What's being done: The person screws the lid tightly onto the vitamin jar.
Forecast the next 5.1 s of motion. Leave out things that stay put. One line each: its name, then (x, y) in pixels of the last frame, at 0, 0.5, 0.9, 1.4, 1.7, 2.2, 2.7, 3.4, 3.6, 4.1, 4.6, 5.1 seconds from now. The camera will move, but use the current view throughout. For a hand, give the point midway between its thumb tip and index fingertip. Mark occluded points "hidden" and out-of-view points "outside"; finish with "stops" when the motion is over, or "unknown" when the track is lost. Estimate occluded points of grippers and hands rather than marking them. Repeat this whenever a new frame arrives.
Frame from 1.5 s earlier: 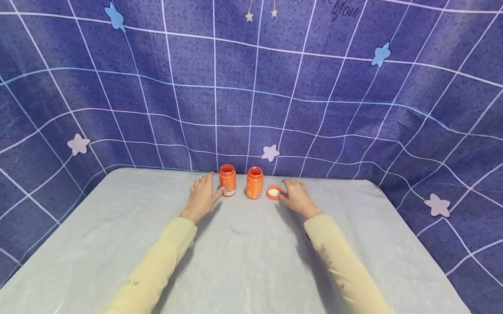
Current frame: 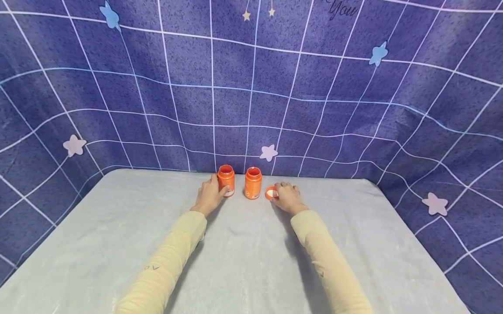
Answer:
orange vitamin jar: (226, 181) (227, 181) (226, 182) (226, 184) (229, 187) (231, 191) (237, 197) (246, 205) (247, 206) stops
left hand: (218, 182) (219, 182) (220, 183) (219, 185) (221, 189) (223, 192) (229, 199) (237, 206) (239, 208) stops

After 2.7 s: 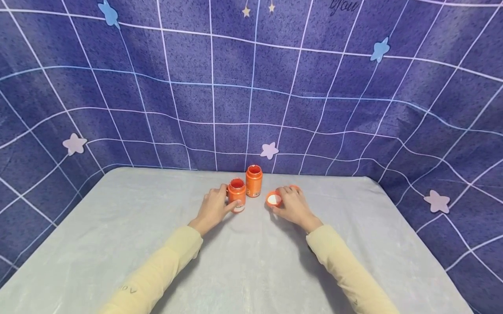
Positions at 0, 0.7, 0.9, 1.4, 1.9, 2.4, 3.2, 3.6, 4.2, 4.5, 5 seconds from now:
orange vitamin jar: (237, 195) (246, 203) (247, 205) (250, 207) stops
orange jar lid with white liner: (274, 199) (276, 198) (275, 198) (272, 197) (269, 195) (266, 195) (265, 192) (264, 191) (261, 188) (256, 189) (253, 192)
left hand: (229, 197) (238, 204) (239, 206) stops
right hand: (269, 200) (271, 199) (271, 199) (268, 197) (263, 196) (260, 194) (260, 192) (259, 191) (256, 189) (253, 190) (248, 194)

